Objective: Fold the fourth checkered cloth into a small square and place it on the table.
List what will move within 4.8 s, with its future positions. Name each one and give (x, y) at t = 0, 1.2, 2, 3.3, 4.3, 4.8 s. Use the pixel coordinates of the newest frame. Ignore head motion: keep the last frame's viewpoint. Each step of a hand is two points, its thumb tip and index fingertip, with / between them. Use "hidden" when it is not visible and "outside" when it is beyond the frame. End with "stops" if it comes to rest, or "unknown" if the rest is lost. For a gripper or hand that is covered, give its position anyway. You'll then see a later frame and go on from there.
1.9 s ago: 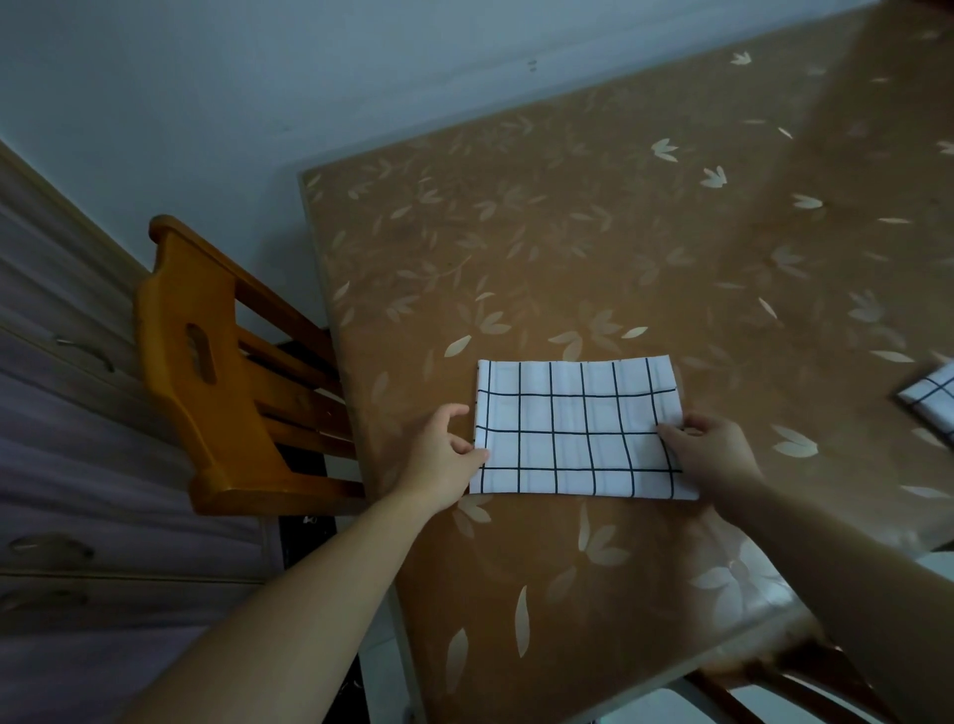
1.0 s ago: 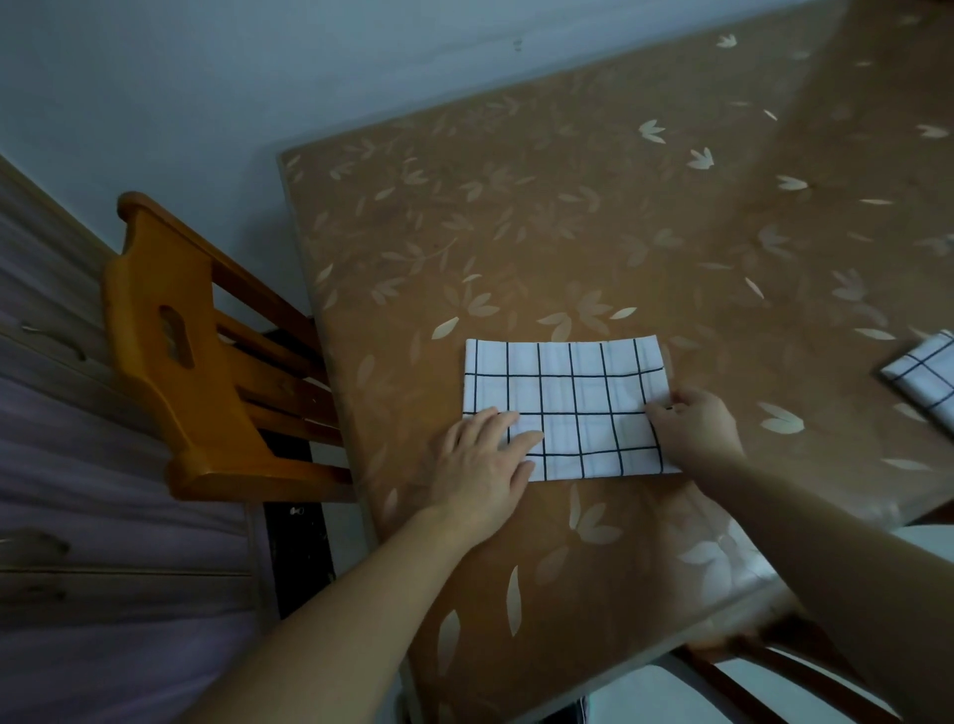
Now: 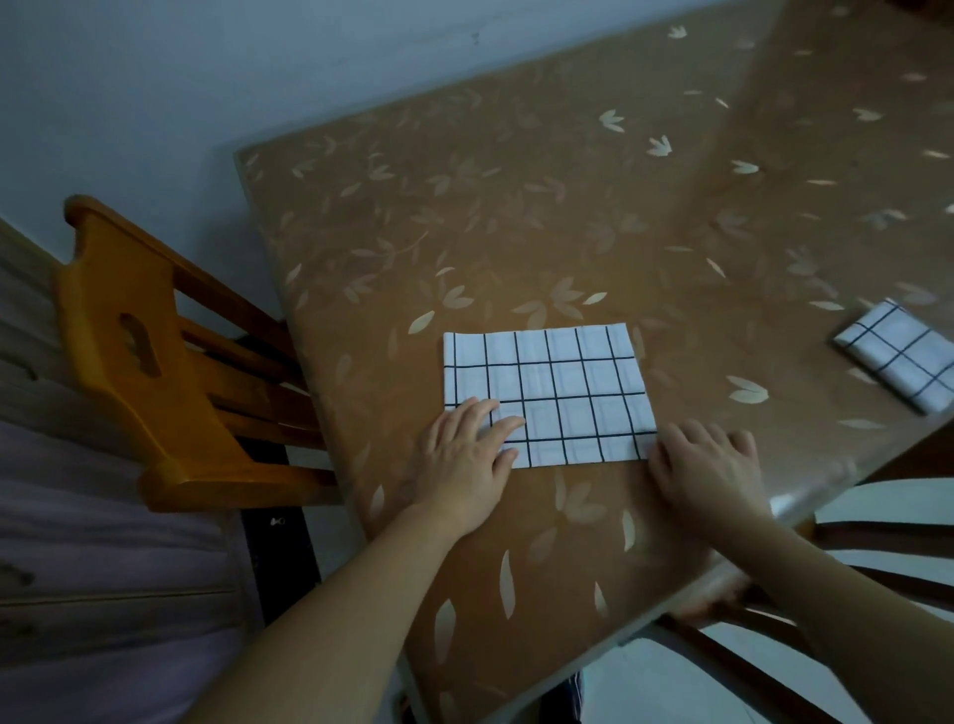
white checkered cloth: (546, 396) (547, 396) (545, 401) (511, 437) (521, 447) (519, 447)
left hand: (512, 440)/(517, 409) (469, 442)/(467, 394) (512, 479)/(517, 461) (455, 476)/(448, 468) (452, 460)/(434, 452) (446, 448)/(448, 418)
right hand: (656, 445)/(671, 464) (571, 448)/(591, 460) (535, 471)/(545, 474) (554, 462)/(582, 478) (578, 454)/(593, 470) (586, 460)/(599, 473)

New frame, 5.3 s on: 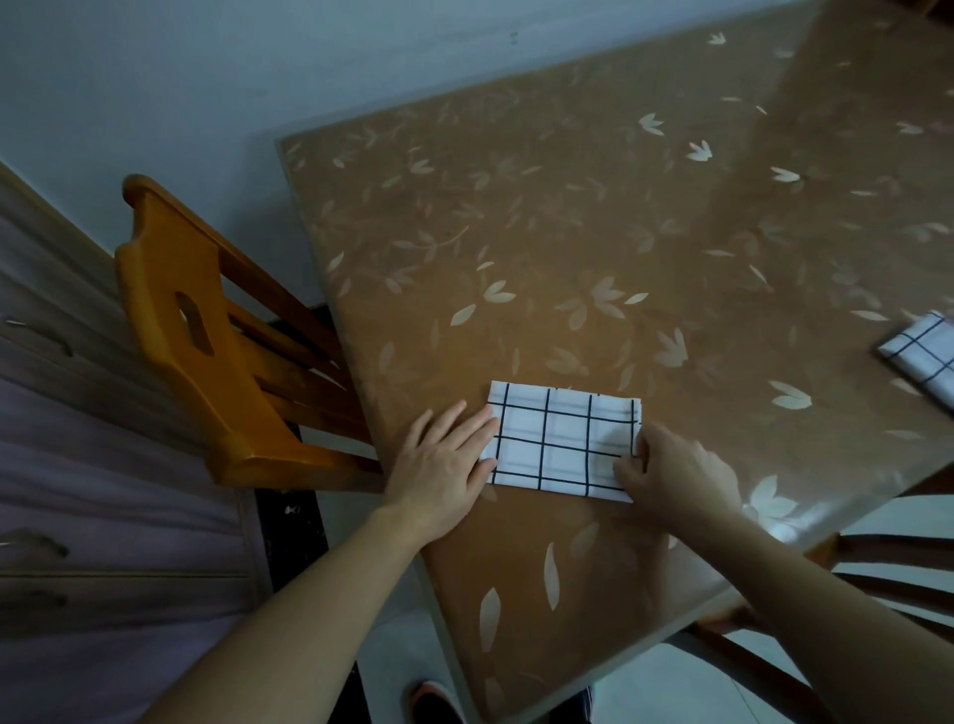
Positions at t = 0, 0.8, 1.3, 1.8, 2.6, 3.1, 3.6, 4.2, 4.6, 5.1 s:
white checkered cloth: (562, 440) (560, 441) (561, 441) (564, 439) (562, 439) (588, 414) (631, 458) (648, 470) (616, 480) (585, 486)
left hand: (494, 453)/(496, 414) (493, 453)/(495, 416) (496, 453)/(495, 413) (565, 447)/(559, 395) (516, 452)/(485, 393) (534, 431)/(464, 408) (598, 446)/(598, 449) (589, 442)/(598, 432) (549, 442)/(578, 441) (573, 469)/(574, 426)
right hand: (629, 448)/(647, 458) (578, 480)/(611, 459) (630, 479)/(633, 426) (578, 470)/(585, 430) (564, 415)/(572, 388) (592, 403)/(589, 403) (675, 443)/(656, 439) (696, 452)/(668, 427) (676, 435)/(652, 443) (608, 477)/(601, 433)

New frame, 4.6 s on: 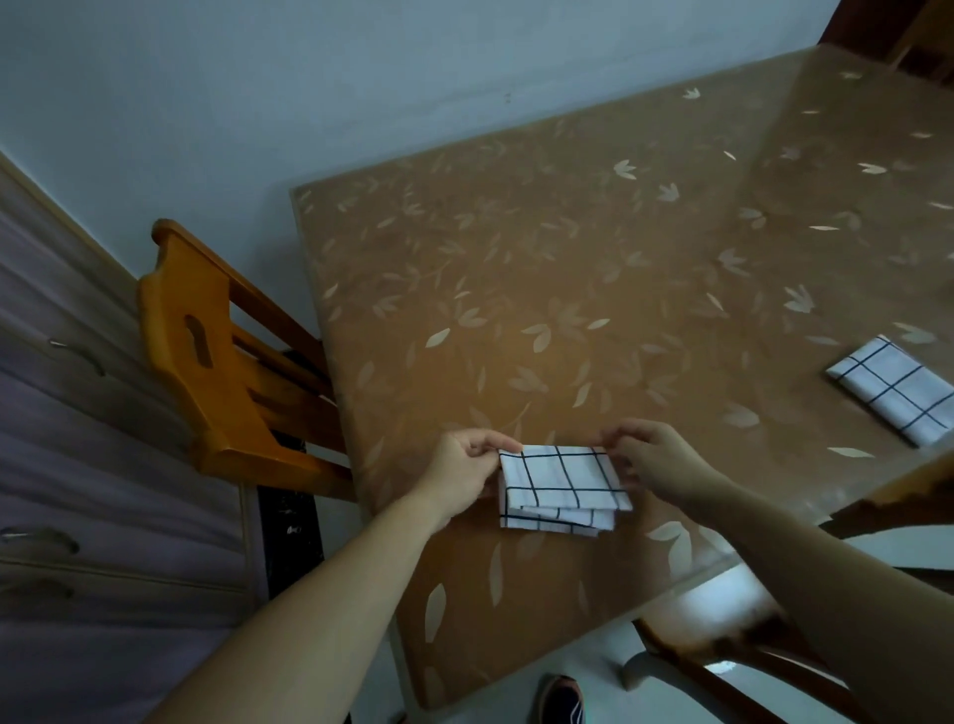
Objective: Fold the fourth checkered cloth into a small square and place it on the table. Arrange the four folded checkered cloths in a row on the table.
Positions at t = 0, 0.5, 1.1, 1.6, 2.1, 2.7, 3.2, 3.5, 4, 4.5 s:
white checkered cloth: (560, 487) (534, 493) (537, 493) (545, 499) (596, 450) (624, 481) stops
left hand: (499, 450)/(522, 448) (519, 474)/(525, 436) (520, 501)/(505, 434) (527, 471)/(520, 462) (559, 474)/(563, 480) (565, 512)/(566, 520) (554, 559)/(525, 511) (645, 609)/(593, 555) (662, 583)/(592, 544) (604, 528)/(612, 540)
right hand: (616, 445)/(593, 452) (553, 483)/(553, 444) (558, 500)/(574, 439) (562, 479)/(560, 458) (631, 442)/(630, 430) (666, 468)/(679, 433) (770, 509)/(777, 427) (860, 516)/(834, 428) (809, 486)/(784, 421) (689, 504)/(711, 522)

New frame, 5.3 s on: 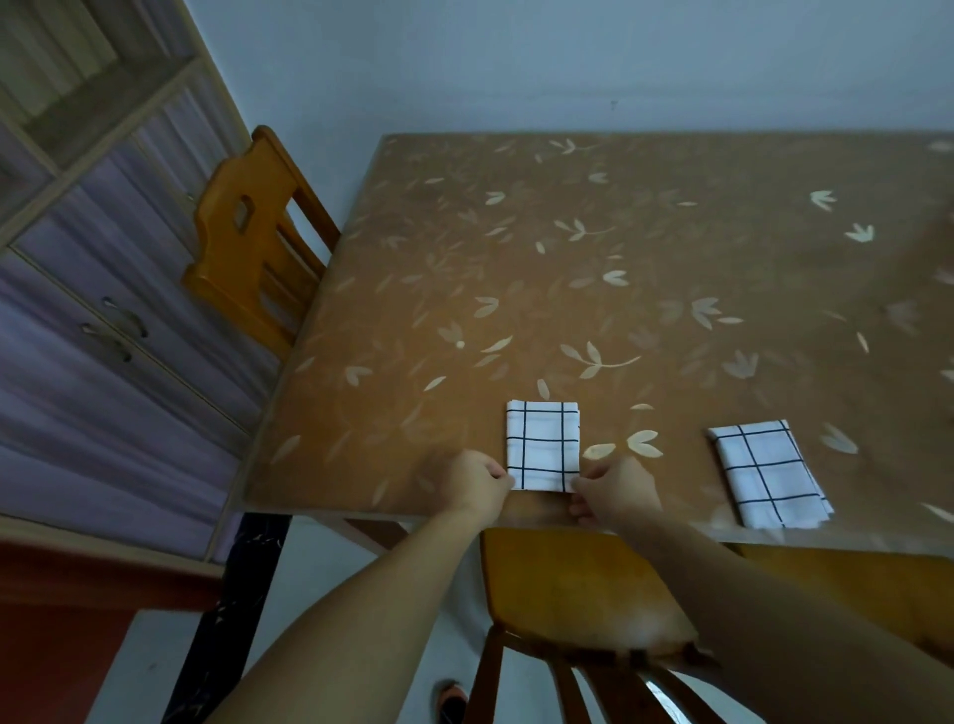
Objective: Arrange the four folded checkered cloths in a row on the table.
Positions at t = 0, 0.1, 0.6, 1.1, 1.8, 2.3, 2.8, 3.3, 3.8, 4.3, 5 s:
white checkered cloth: (769, 475) (769, 475) (769, 475) (769, 475) (769, 475) (767, 473) (743, 454) (752, 455) stops
left hand: (511, 475)/(506, 478) (509, 474)/(505, 478) (600, 457)/(583, 408) (932, 634)/(853, 534) (822, 538)/(766, 490) (768, 524)/(748, 514) (738, 493)/(725, 489) (821, 474)/(796, 435) outside outside outside
right hand: (578, 482)/(577, 489) (579, 479)/(578, 492) (780, 475)/(791, 442) outside outside (834, 511)/(848, 529) (805, 493)/(807, 507) outside outside outside outside

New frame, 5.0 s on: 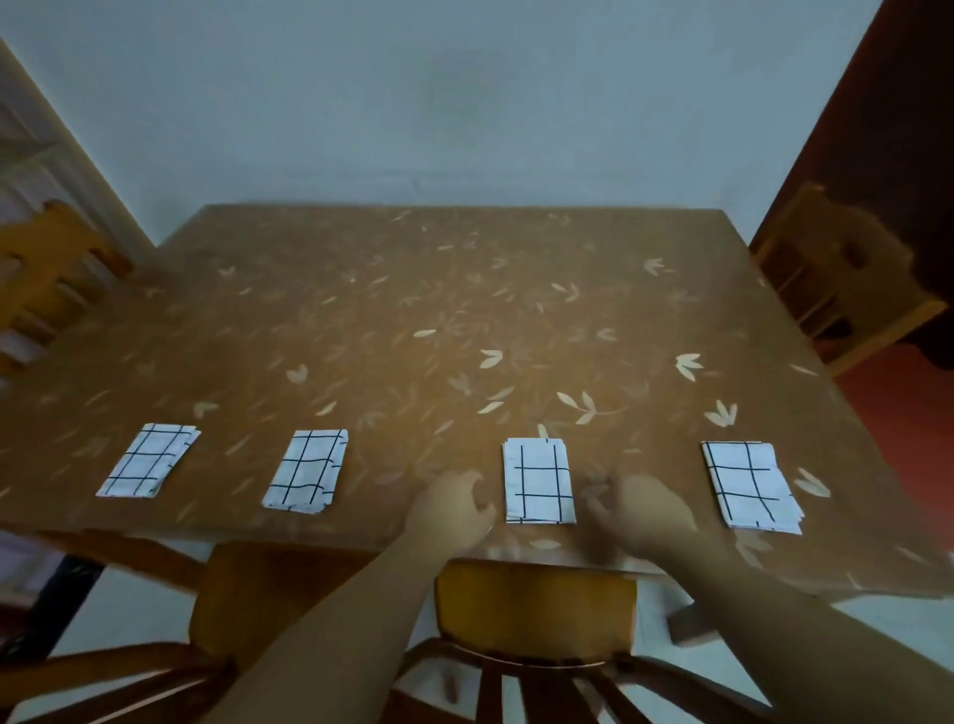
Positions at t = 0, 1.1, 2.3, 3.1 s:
white checkered cloth: (538, 481) (512, 485) stops
left hand: (494, 503)/(483, 484) (488, 485)/(478, 479) (775, 485)/(751, 470) (720, 509)/(711, 519)
right hand: (592, 493)/(605, 501) (568, 489)/(578, 490) (909, 482)/(913, 463) (802, 520)/(806, 533)

